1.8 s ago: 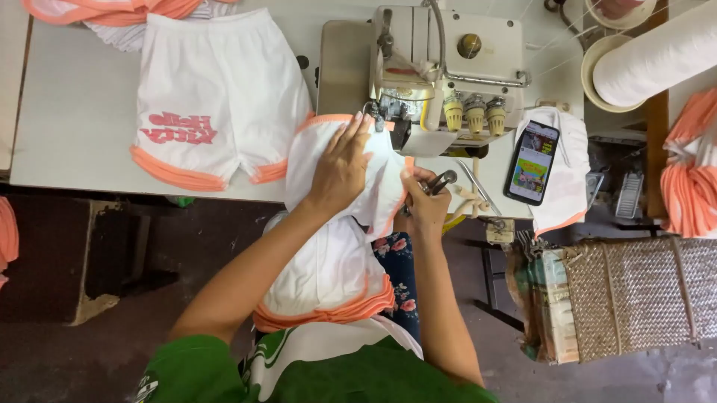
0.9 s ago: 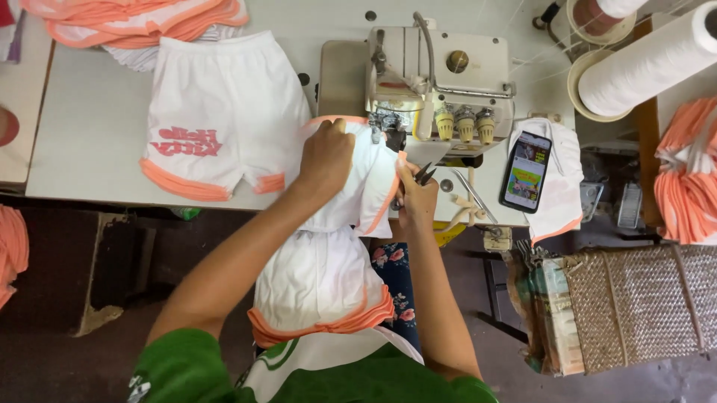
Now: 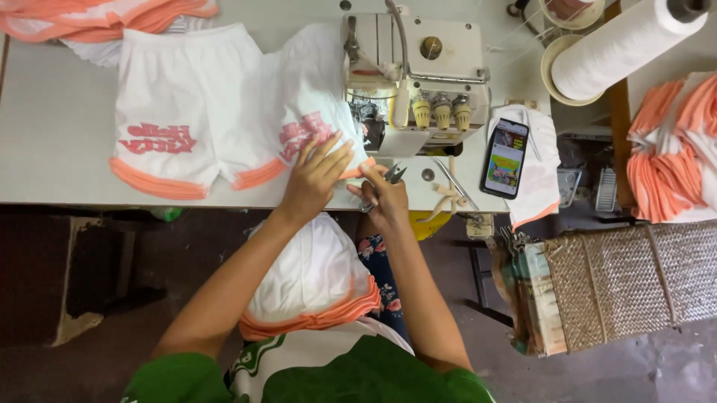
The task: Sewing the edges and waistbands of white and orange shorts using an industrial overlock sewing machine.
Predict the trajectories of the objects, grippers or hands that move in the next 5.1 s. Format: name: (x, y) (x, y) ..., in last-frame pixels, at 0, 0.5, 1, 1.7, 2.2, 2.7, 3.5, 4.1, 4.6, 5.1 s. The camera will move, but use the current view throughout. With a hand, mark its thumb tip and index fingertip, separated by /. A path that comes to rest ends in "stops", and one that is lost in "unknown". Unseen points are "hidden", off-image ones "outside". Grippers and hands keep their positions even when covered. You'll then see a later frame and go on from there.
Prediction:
white shorts with orange trim: (317, 112) (298, 82) (274, 84) (305, 157) (302, 136) (286, 180) (55, 166) (183, 134) (179, 128) (175, 122)
white shorts with orange trim: (314, 278) (314, 278) (314, 278) (314, 278) (314, 278) (314, 278) (314, 278) (314, 278) (304, 269) (305, 265)
black thread snips: (390, 178) (383, 163) (391, 174) (392, 178) (344, 144) (348, 149) (343, 160) (321, 207) (347, 299) (341, 276)
left hand: (332, 166)/(355, 153) (292, 144)/(315, 123) (290, 92)/(300, 64) (350, 145)/(349, 118) (321, 106)/(328, 69) (298, 144)/(290, 120) outside (155, 138)/(131, 135) (278, 318)/(278, 313) (278, 280)/(283, 280)
right hand: (365, 168)/(366, 176) (358, 143)/(365, 165) (376, 151)/(363, 170) (373, 165)/(376, 167) (337, 141)/(333, 140) (345, 155)/(337, 141) (297, 132)/(282, 125) (298, 203)/(294, 199) (335, 309)/(327, 307) (335, 285)/(331, 283)

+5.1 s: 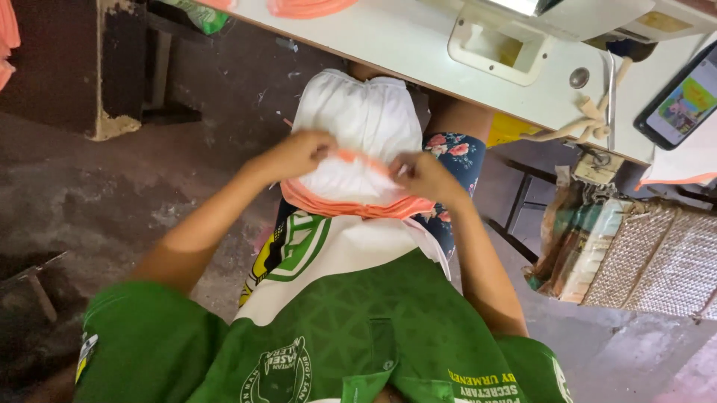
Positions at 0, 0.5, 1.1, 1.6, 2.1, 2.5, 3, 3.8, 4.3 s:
white shorts with orange trim: (358, 140) (362, 138) (420, 76) (425, 50) (445, 27) (445, 14) (456, 21) outside outside
black thread snips: (403, 170) (402, 110) (525, 120) (545, 92) (554, 76) (568, 60) (559, 67) (535, 66) (546, 45)
left hand: (332, 151)/(336, 152) (355, 99)/(353, 93) (438, 31)/(424, 20) (524, 32)/outside outside outside outside (471, 42)/(529, 1) outside
right hand: (394, 178)/(389, 173) (381, 123)/(387, 112) (474, 97)/(484, 99) (516, 61)/(516, 61) (525, 45)/(529, 43) (539, 27)/(539, 30) (540, 28)/(532, 25) (507, 37)/(498, 42) outside/(508, 36)

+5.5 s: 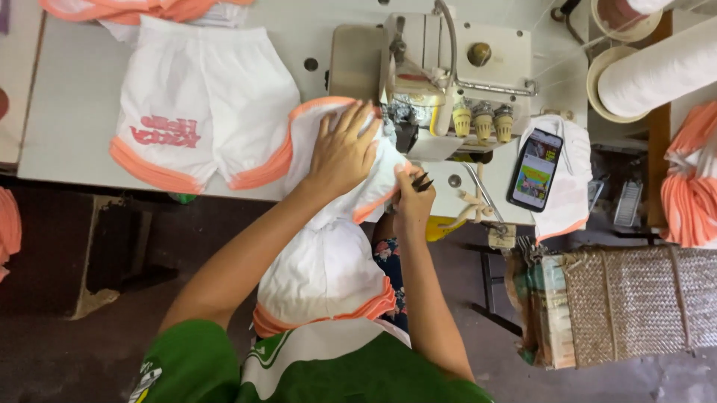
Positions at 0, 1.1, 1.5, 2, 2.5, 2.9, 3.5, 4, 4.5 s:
white shorts with orange trim: (345, 159) (328, 180) (341, 208) (187, 131) (208, 180) stops
white shorts with orange trim: (323, 278) (323, 278) (323, 278) (323, 278) (323, 278) (316, 266) (322, 273) (320, 267) (322, 259)
black thread snips: (419, 182) (386, 158) (388, 192) (344, 201) (316, 234) (359, 294) (355, 239) (357, 260) (349, 221)
left hand: (374, 144)/(378, 120) (331, 144)/(325, 117) (335, 196)/(335, 191) outside (176, 223)/(160, 186) (306, 323)/(307, 318) (299, 251)/(303, 252) (299, 290)/(305, 284) (305, 230)/(302, 224)
right hand: (397, 168)/(396, 176) (376, 168)/(373, 152) (368, 197)/(366, 178) (292, 164)/(273, 163) (296, 234)/(289, 226) (348, 318)/(341, 309) (348, 247)/(344, 244) (347, 278)/(343, 273) (331, 236)/(334, 229)

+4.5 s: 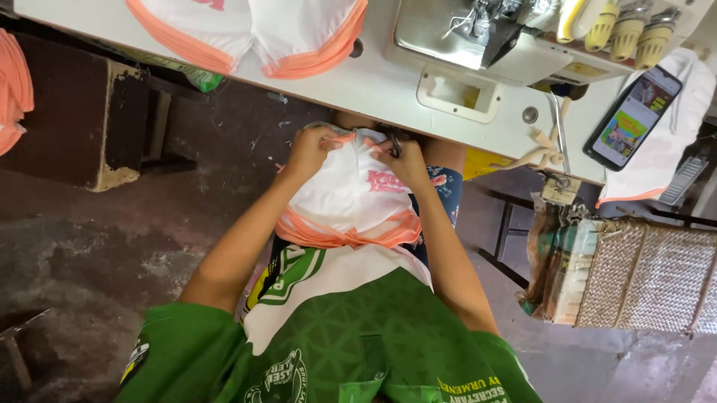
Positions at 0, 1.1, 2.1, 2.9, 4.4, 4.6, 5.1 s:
white shorts with orange trim: (353, 179) (410, 84) (412, 81) (408, 75) outside (394, 39) (404, 64)
black thread snips: (394, 143) (521, 114) (517, 105) (511, 102) (514, 108) (496, 96) (504, 105)
left hand: (344, 144)/(341, 137) (486, 76)/(495, 37) outside/(437, 10) (476, 45)/(467, 16) outside (375, 62)/(377, 66) (467, 46)/(483, 8)
right hand: (372, 156)/(376, 149) (489, 92)/(492, 94) (492, 84)/(488, 83) (495, 74)/(485, 77) (495, 77)/(475, 97) (479, 79)/(466, 82) (480, 82)/(476, 91)

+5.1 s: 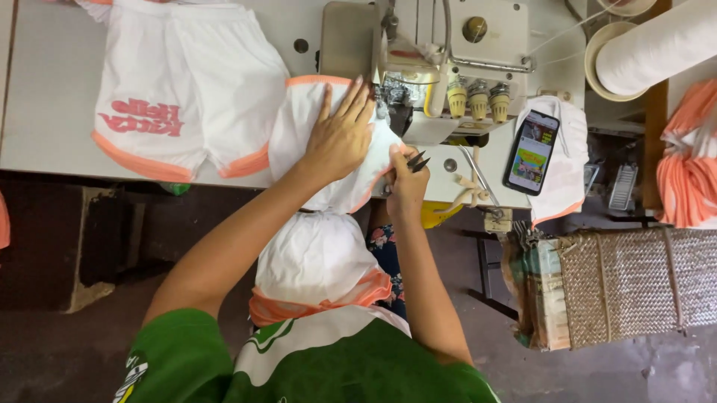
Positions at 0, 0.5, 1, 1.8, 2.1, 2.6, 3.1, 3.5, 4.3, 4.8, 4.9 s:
white shorts with orange trim: (334, 146) (326, 123) (321, 160) (215, 142) (178, 94) (188, 93) (198, 92) stops
white shorts with orange trim: (317, 269) (317, 269) (317, 269) (317, 269) (317, 269) (312, 257) (320, 260) stops
black thread snips: (416, 163) (362, 124) (372, 139) (364, 172) (258, 150) (360, 285) (381, 267) (363, 243) (351, 226) (348, 216) (342, 213)
left hand: (369, 128)/(374, 100) (347, 87)/(359, 52) (322, 125)/(313, 100) (53, 151)/(61, 148) unknown
right hand: (391, 150)/(391, 157) (356, 123)/(352, 122) (369, 146)/(366, 132) (313, 151)/(313, 143) (235, 136)/(221, 137) (354, 298)/(342, 285) (375, 272)/(369, 269) (362, 258)/(352, 239) (342, 231)/(338, 223) (328, 225)/(333, 220) (325, 223)/(330, 217)

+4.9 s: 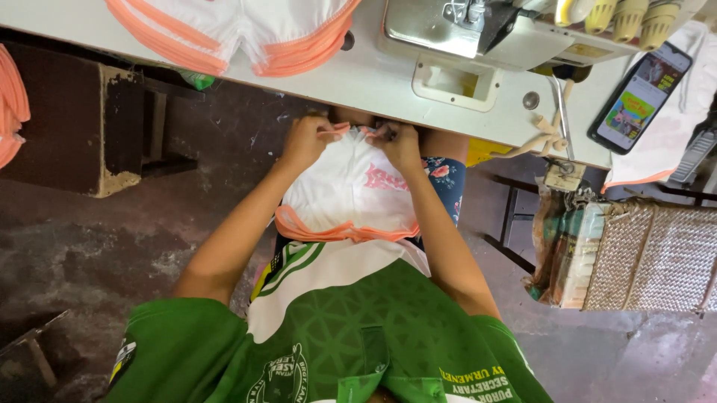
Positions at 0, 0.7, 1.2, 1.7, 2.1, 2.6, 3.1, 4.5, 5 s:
white shorts with orange trim: (353, 177) (381, 134) (401, 86) (415, 75) (411, 68) (409, 66) (387, 48) (391, 34) (403, 56)
black thread snips: (388, 133) (461, 148) (513, 117) (516, 110) (523, 95) (516, 91) (516, 92) (489, 81) (496, 98)
left hand: (340, 136)/(335, 133) (372, 116)/(368, 107) (461, 52)/(458, 45) (454, 26)/outside outside (479, 40)/(482, 43) (321, 37)/outside (379, 44)/(385, 56) (453, 37)/outside
right hand: (367, 141)/(373, 136) (416, 149)/(424, 146) (472, 100)/(476, 96) (483, 86)/(487, 87) (493, 71)/(491, 73) (493, 68)/(480, 72) (484, 71)/(476, 76) (477, 72)/(464, 88) (465, 75)/(472, 76)

